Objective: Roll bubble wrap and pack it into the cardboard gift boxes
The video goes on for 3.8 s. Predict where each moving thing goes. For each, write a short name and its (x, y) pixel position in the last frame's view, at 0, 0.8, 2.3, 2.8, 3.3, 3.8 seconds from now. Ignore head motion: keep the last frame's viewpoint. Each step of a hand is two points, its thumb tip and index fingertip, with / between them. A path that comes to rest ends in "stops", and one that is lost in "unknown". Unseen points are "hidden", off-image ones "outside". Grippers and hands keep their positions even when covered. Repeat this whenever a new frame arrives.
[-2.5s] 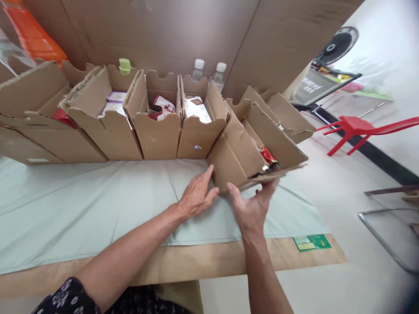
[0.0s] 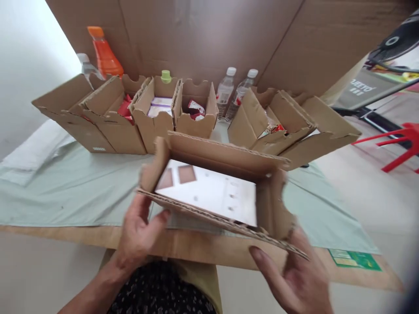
cardboard box with white carton: (213, 192) (176, 159) (176, 152) stops
bubble wrap sheet: hidden hidden (66, 206) (191, 206) (189, 216) (181, 216)
left hand: (168, 206)/(161, 178) (142, 187)/(134, 169) (63, 196)/(58, 202) (135, 230)/(139, 216) (141, 212)/(147, 191) (160, 241)/(166, 216)
right hand: (258, 242)/(277, 205) (169, 188)/(181, 168) (145, 251)/(147, 218) (208, 219)/(213, 223) (232, 223)/(240, 209) (192, 239)/(191, 215)

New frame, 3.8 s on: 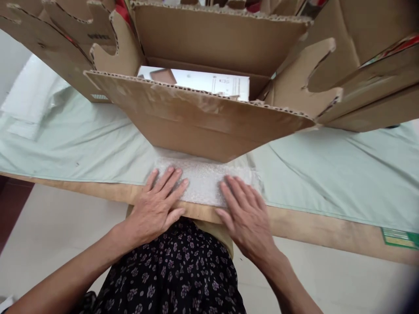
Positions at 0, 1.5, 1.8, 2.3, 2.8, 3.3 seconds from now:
bubble wrap sheet: (206, 181) (185, 209) (153, 199) (131, 181) (136, 180) (137, 180)
left hand: (182, 204)/(189, 180) (139, 182)/(150, 183) (122, 160)/(133, 158) (123, 219)/(128, 203) (125, 197)/(117, 178) (123, 214)/(124, 199)
right hand: (217, 205)/(219, 181) (238, 248)/(229, 255) (152, 264)/(145, 260) (128, 226)/(121, 206) (145, 209)/(140, 192) (143, 202)/(135, 198)

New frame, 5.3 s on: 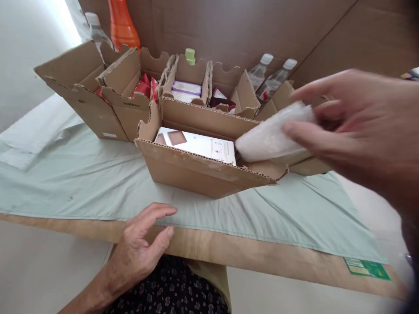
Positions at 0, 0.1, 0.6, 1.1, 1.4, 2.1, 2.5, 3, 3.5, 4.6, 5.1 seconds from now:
cardboard box with white carton: (203, 155) (203, 155) (203, 155) (203, 155) (200, 154) (278, 210) (274, 203) (319, 208) (314, 190) (300, 149) (302, 134)
bubble wrap sheet: (275, 135) (260, 143) (252, 149) (247, 154) (247, 154) (247, 154) (247, 154) (247, 154) (247, 154) (247, 154) hidden
left hand: (168, 222)/(177, 212) (164, 220)/(173, 212) (154, 218)/(159, 212) (139, 175)/(125, 147) (168, 178)/(158, 153) (201, 242)/(199, 216) (204, 222)/(203, 209) (233, 183)/(235, 158) (263, 186)/(249, 154) (254, 177)/(243, 155) (246, 175)/(239, 157)
right hand: (334, 80)/(334, 151) (273, 108)/(311, 156) (240, 149)/(245, 154) (282, 177)/(282, 163) (233, 188)/(230, 178) (322, 262)/(306, 261) (295, 240)/(278, 233) (299, 252)/(302, 243) (288, 232)/(303, 212) (271, 202)/(311, 183) (248, 190)/(250, 172)

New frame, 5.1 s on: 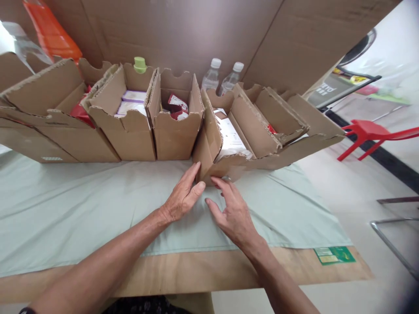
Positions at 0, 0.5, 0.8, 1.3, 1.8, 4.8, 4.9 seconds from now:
cardboard box with white carton: (232, 138) (227, 123) (220, 113) stops
cardboard box with dark red pouch: (175, 115) (175, 115) (175, 115) (178, 115) hidden (178, 160) (178, 160)
bubble wrap sheet: hidden hidden hidden hidden hidden outside (58, 264)
left hand: (203, 182)/(200, 162) (206, 185)/(201, 164) (205, 183)/(202, 167) (193, 186)/(197, 181) (133, 240)/(119, 209) outside (58, 289)/(36, 306)
right hand: (210, 196)/(208, 178) (206, 174)/(204, 157) (207, 170)/(206, 155) (187, 127)/(186, 126) unknown

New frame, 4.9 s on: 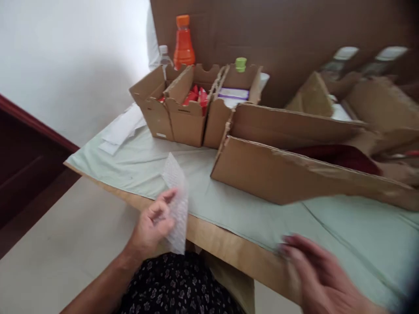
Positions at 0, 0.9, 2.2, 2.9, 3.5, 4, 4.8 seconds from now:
bubble wrap sheet: (175, 202) (233, 224) (245, 242) (245, 236) (251, 251) (246, 246) (241, 221)
left hand: (178, 217)/(164, 220) outside (213, 235)/(217, 224) (209, 217)/(205, 220) (238, 240)/(250, 235) (247, 291)/(256, 265) (227, 231)/(237, 213)
right hand: (276, 250)/(275, 237) (280, 218)/(276, 214) (297, 280)/(288, 273) (288, 249)/(292, 254) (284, 292)/(295, 266) (282, 288)/(263, 274) (270, 265)/(265, 247)

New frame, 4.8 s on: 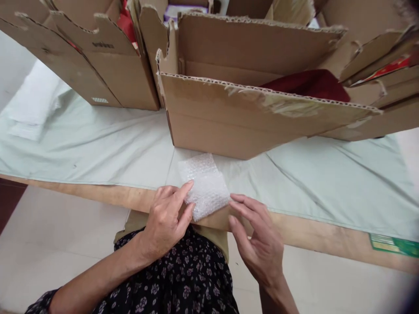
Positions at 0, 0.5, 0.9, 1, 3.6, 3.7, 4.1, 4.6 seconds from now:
cardboard box with dark red pouch: (249, 94) (249, 94) (249, 94) (249, 94) (249, 94) (249, 94) (247, 102) (172, 143)
bubble wrap sheet: (205, 185) (201, 183) (202, 187) (201, 186) (254, 119) stops
left hand: (190, 199)/(197, 180) (196, 213)/(199, 197) (188, 197)/(195, 189) (188, 197)/(193, 187) (164, 132)/(132, 60) (165, 138)/(138, 81) (198, 140)/(184, 110) (140, 195)/(123, 170)
right hand: (231, 217)/(226, 205) (225, 209)/(208, 204) (215, 212)/(207, 204) (213, 208)/(205, 201) unknown

